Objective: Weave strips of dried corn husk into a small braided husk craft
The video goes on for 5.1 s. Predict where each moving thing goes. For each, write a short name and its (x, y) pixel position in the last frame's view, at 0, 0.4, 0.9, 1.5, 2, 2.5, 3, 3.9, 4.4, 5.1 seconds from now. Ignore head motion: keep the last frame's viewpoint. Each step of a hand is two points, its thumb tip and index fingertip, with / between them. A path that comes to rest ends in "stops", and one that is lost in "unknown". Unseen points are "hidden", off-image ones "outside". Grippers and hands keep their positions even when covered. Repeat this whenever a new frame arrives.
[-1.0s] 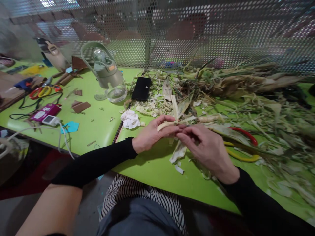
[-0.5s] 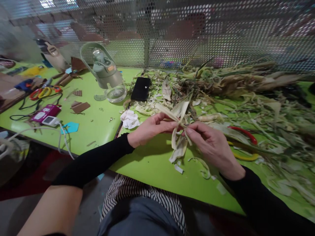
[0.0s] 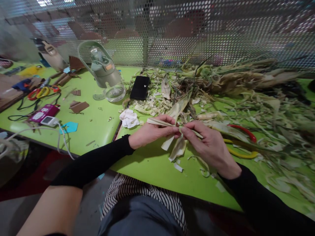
small woven corn husk braid: (179, 129) (174, 120) (175, 127) (177, 126) (176, 128) (176, 126) (177, 129) (173, 132) (176, 130) (176, 132)
left hand: (182, 128)/(175, 126) (176, 121)/(171, 119) (180, 125)/(176, 124) (181, 127)/(179, 128) (178, 127)/(181, 129) (181, 128)/(176, 128) (179, 130)/(178, 127) (176, 137)/(175, 134) (185, 136)/(177, 134) (179, 136)/(176, 142)
right hand: (181, 127)/(181, 135) (192, 117)/(186, 133) (168, 140)/(183, 153) (179, 126)/(179, 136) (183, 123)/(183, 136) (175, 139)/(168, 139) (181, 126)/(180, 127) (173, 133)/(174, 136) (178, 127)/(183, 126) (176, 134)/(171, 126)

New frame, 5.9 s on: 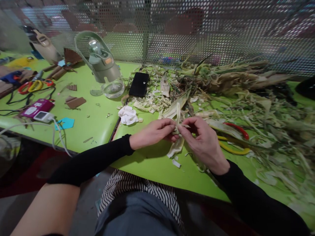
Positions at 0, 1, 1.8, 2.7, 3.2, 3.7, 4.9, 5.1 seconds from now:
small woven corn husk braid: (177, 127) (172, 130) (177, 134) (180, 141) (179, 143) (181, 136) (177, 129) (180, 129)
left hand: (178, 125)/(178, 131) (178, 136)/(173, 140) (180, 135)/(178, 138) (181, 145)/(185, 144) (180, 145)/(180, 146) (179, 138)/(183, 138) (180, 129)/(183, 129) (178, 129)/(183, 128)
right hand: (178, 126)/(181, 127) (173, 132)/(168, 128) (180, 133)/(177, 135) (187, 140)/(182, 144) (185, 142)/(182, 146) (186, 133)/(184, 135) (183, 132)/(177, 127) (184, 124)/(179, 120)

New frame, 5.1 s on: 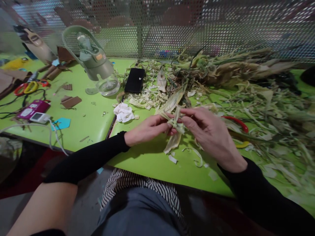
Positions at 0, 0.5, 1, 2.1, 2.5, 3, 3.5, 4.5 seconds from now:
small woven corn husk braid: (175, 124) (175, 124) (171, 119) (179, 117) (174, 123) (174, 133) (178, 110) (182, 113)
left hand: (173, 124)/(179, 123) (179, 131)/(176, 125) (177, 123)/(170, 119) (179, 121)/(177, 114) (174, 121)/(168, 123) (176, 129)/(168, 136) (170, 112)/(175, 114) (183, 117)/(180, 118)
right hand: (179, 119)/(175, 115) (179, 115)/(181, 123) (178, 120)/(183, 128) (179, 113)/(179, 115) (174, 123)/(180, 124) (174, 129)/(178, 130) unknown

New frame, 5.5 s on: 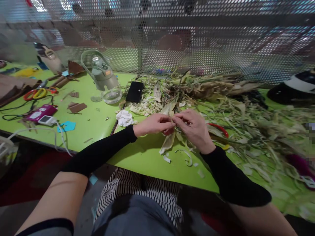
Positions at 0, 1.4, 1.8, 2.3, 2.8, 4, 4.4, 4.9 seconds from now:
small woven corn husk braid: (173, 120) (169, 114) (169, 114) (169, 118) (171, 118) (174, 125) (172, 122) (171, 120)
left hand: (173, 125)/(173, 129) (172, 114)/(172, 113) (172, 116)/(174, 114) (170, 117)/(173, 115) (171, 118)/(172, 119) (174, 130)/(175, 133) (179, 127)/(174, 130) (171, 119)/(173, 124)
right hand: (173, 117)/(172, 120) (189, 109)/(185, 120) (168, 125)/(176, 134) (163, 129)/(169, 138) (173, 118)/(173, 127) (174, 117)/(174, 121) (173, 117)/(175, 123) (177, 112)/(175, 121)

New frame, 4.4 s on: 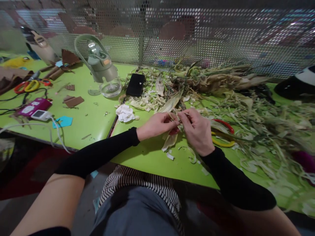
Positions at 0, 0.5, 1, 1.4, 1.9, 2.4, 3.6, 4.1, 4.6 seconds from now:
left hand: (183, 123)/(178, 126) (175, 115)/(177, 120) (173, 112)/(170, 114) (174, 110)/(168, 116) (174, 107)/(166, 116) (176, 116)/(174, 115) (178, 114)/(175, 115) (177, 112)/(174, 112) (175, 112)/(175, 115)
right hand: (178, 112)/(179, 118) (182, 107)/(179, 116) (170, 117)/(174, 119) (171, 117)/(170, 119) (172, 117)/(174, 120) (180, 110)/(181, 112) (179, 113)/(179, 115) (177, 112)/(179, 112) (177, 116)/(176, 114)

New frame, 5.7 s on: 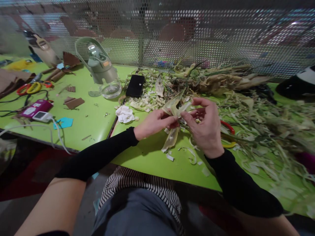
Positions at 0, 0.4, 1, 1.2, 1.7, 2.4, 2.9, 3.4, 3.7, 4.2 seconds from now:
small woven corn husk braid: (177, 114) (177, 114) (176, 117) (173, 119) (174, 118) (176, 121) (175, 125) (179, 125) (175, 122) (176, 121)
left hand: (180, 118)/(177, 123) (176, 114)/(177, 118) (177, 117)/(174, 121) (176, 121)/(173, 124) (177, 119)/(179, 126) (179, 123)/(179, 127) (176, 126)/(178, 130) (180, 128)/(181, 131) (178, 124)/(180, 129) (175, 121)/(178, 125)
right hand: (180, 112)/(188, 102) (179, 113)/(181, 113) (176, 117)/(175, 115) (176, 118)/(172, 118) (176, 119)/(170, 116) (177, 119)/(177, 117) (178, 126)/(177, 129) (178, 117)/(179, 118) (175, 120)/(174, 120) (178, 122)/(177, 124)

